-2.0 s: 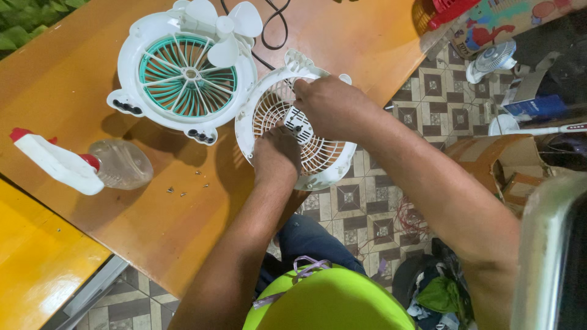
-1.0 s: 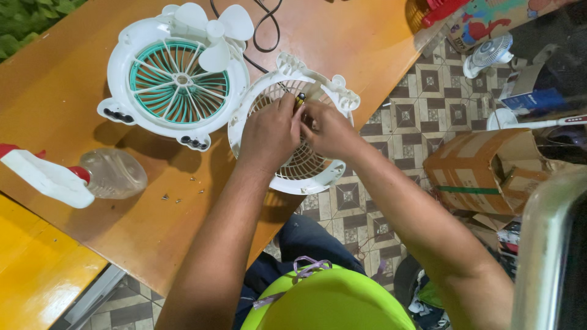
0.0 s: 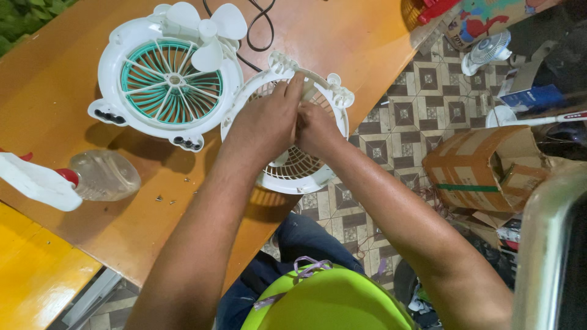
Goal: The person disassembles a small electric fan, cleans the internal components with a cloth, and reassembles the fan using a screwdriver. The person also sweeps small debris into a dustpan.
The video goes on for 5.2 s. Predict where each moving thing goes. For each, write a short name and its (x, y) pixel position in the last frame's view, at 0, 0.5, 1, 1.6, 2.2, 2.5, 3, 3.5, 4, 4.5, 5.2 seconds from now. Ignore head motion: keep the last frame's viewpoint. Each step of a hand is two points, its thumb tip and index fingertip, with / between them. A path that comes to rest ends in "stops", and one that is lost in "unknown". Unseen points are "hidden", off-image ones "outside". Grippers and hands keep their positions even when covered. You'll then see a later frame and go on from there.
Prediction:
yellow and black screwdriver: (301, 96) (299, 95) (297, 94) (289, 90) (294, 96) (296, 97) (294, 103) (299, 99) (304, 96) (297, 102) (298, 108)
left hand: (289, 116)/(292, 84) (300, 99)/(289, 99) (296, 105)/(291, 101) (294, 98)/(279, 99) (301, 106)/(288, 84) (296, 108)/(286, 100) (302, 110)/(297, 77) (304, 115)/(291, 107) (302, 109)/(303, 81) (302, 105)/(291, 97) (305, 118)/(291, 105)
right hand: (287, 127)/(286, 118) (285, 128)/(289, 106) (289, 122)/(289, 113) (281, 128)/(284, 118) (281, 125)/(276, 111) (282, 116)/(280, 115) (279, 123)/(276, 117) (282, 124)/(279, 119) (284, 120)/(285, 117) (277, 126)/(276, 121) (280, 130)/(277, 124)

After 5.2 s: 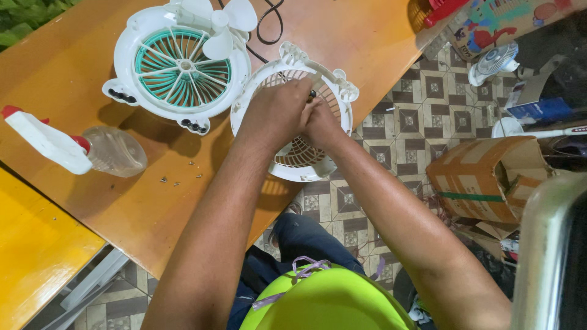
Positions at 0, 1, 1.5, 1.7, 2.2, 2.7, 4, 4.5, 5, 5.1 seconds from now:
white rear fan housing with motor: (292, 120) (294, 119) (296, 116) (296, 116) (289, 114) (294, 108) (302, 113) stops
white slotted motor cover: (286, 146) (286, 146) (286, 146) (286, 146) (284, 121) (289, 115) (216, 183) (229, 182) (233, 171) (234, 171)
yellow and black screwdriver: (311, 95) (303, 97) (261, 122) (245, 131) (208, 153) (249, 153) (191, 208) (179, 206) (191, 194) (192, 192)
left hand: (317, 105)/(304, 93) (320, 108)/(292, 96) (316, 101)/(298, 96) (303, 80)/(280, 86) (189, 124)/(196, 132) (259, 136)/(259, 139) (195, 201)/(202, 194) (190, 204)/(177, 193) (203, 199)/(183, 181) (205, 197)/(182, 181)
right hand: (290, 121)/(288, 116) (290, 122)/(298, 103) (287, 117)/(286, 107) (282, 119)/(280, 101) (310, 129)/(274, 101) (309, 126)/(281, 92) (219, 205)/(230, 157) (223, 197)/(246, 164) (227, 194)/(256, 181) (233, 198)/(260, 182)

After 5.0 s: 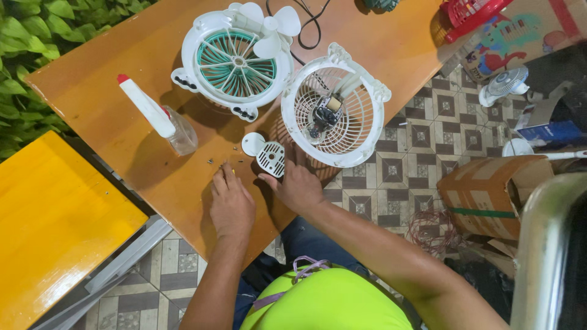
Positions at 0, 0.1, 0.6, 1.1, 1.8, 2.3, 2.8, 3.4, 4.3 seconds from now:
white rear fan housing with motor: (333, 112) (333, 112) (333, 112) (319, 108) (330, 96) (340, 90) stops
white slotted motor cover: (270, 157) (271, 157) (286, 149) stops
yellow and black screwdriver: (232, 173) (233, 172) (251, 177) stops
left hand: (241, 181)/(225, 162) (242, 179)/(224, 162) (277, 162)/(269, 154) (318, 127)/(307, 126) (322, 113)/(309, 114) (324, 104)/(314, 107) (326, 100)/(314, 105) (333, 147)/(319, 135) (335, 148)/(309, 140)
right hand: (262, 179)/(288, 170) (267, 183)/(291, 171) (342, 188)/(343, 186) (401, 161)/(399, 161) (411, 101)/(407, 102) (395, 68)/(396, 67) (397, 77)/(398, 67) (402, 77)/(404, 64) (400, 75)/(402, 56)

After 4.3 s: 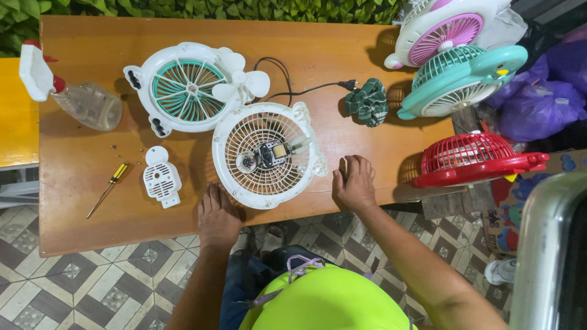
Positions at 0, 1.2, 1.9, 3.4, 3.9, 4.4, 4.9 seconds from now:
dark green checked cloth: (367, 103) (365, 99) (293, 135) (235, 138) (263, 122) (278, 124) (266, 115)
left hand: (237, 205)/(217, 184) (248, 201)/(249, 241) (227, 181)/(226, 177) (231, 185)/(226, 177) (234, 177)/(216, 171) (239, 177)/(228, 168) (240, 178)/(226, 169)
right hand: (336, 173)/(347, 157) (355, 117)/(374, 94) (301, 149)/(308, 130) (237, 155)/(224, 132) (271, 131)/(256, 108) (285, 134)/(279, 114) (270, 123)/(266, 104)

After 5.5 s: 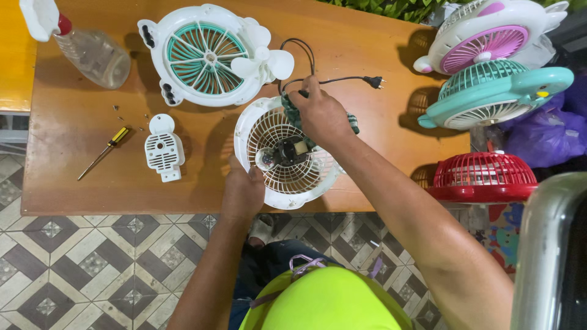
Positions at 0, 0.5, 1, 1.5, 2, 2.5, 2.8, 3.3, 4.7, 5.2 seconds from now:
white rear fan housing with motor: (287, 152) (289, 153) (288, 155) (293, 156) (301, 156) (296, 153) (299, 152) (304, 154) stops
dark green checked cloth: (296, 112) (335, 156) (336, 149) (363, 171) (331, 192) (338, 189) (338, 187) (308, 197) (298, 131) (308, 144)
left hand: (256, 168)/(241, 157) (257, 170)/(244, 157) (255, 174)/(242, 159) (260, 175)/(247, 163) (270, 182)/(249, 167) (269, 177)/(248, 160) (270, 176)/(251, 159) (271, 173)/(257, 161) (270, 168)/(259, 162) (273, 172)/(260, 165)
right hand: (306, 113)/(295, 95) (344, 149)/(339, 132) (338, 157)/(339, 136) (365, 168)/(367, 154) (330, 201)/(333, 177) (334, 204)/(333, 185) (336, 203)/(335, 184) (316, 208)/(310, 189) (310, 142)/(301, 118) (322, 146)/(314, 126)

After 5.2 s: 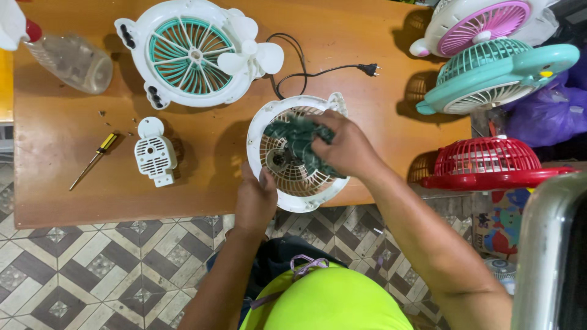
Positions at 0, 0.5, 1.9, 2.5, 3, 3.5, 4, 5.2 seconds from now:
white rear fan housing with motor: (299, 153) (299, 152) (298, 146) (292, 134) (288, 135) (291, 137) (294, 130) (289, 128)
white slotted motor cover: (155, 154) (155, 154) (155, 154) (155, 154) (155, 154) (155, 154) (155, 154) (147, 142)
dark green checked cloth: (303, 140) (303, 104) (338, 82) (357, 134) (338, 121) (321, 70) (245, 141) (365, 156)
left hand: (268, 171)/(255, 163) (270, 173)/(251, 159) (261, 154)/(253, 129) (245, 146)/(244, 149) (240, 144)/(242, 142) (240, 148)/(243, 147) (217, 151)/(250, 151) (159, 144)/(112, 145)
right hand: (317, 142)/(308, 121) (324, 124)/(302, 107) (338, 72)/(343, 57) (354, 127)/(347, 112) (345, 126)/(332, 114) (325, 80)/(325, 61) (256, 166)/(246, 148) (365, 150)/(367, 143)

